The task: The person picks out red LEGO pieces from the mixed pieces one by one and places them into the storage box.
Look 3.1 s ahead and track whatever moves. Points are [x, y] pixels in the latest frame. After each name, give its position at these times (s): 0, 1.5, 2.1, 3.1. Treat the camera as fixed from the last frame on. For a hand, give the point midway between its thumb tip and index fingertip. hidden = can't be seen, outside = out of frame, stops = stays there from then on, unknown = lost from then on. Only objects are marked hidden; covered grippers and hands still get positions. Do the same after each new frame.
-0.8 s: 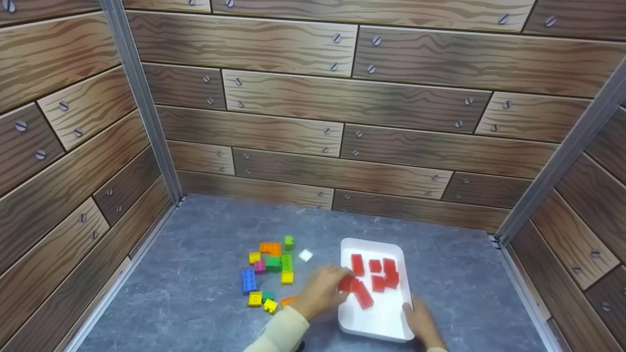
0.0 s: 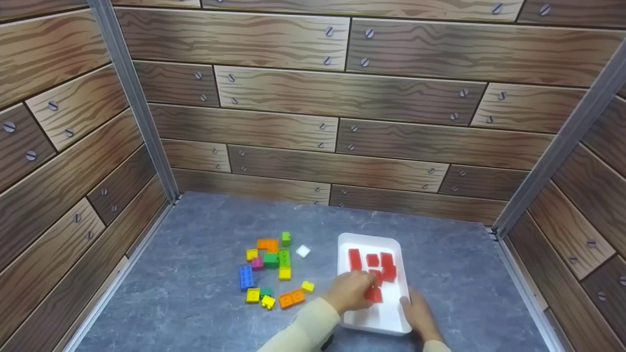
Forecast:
red rectangular LEGO brick: [374, 294] [387, 300] stops
left hand: [380, 296] [391, 294] [392, 296] [383, 281]

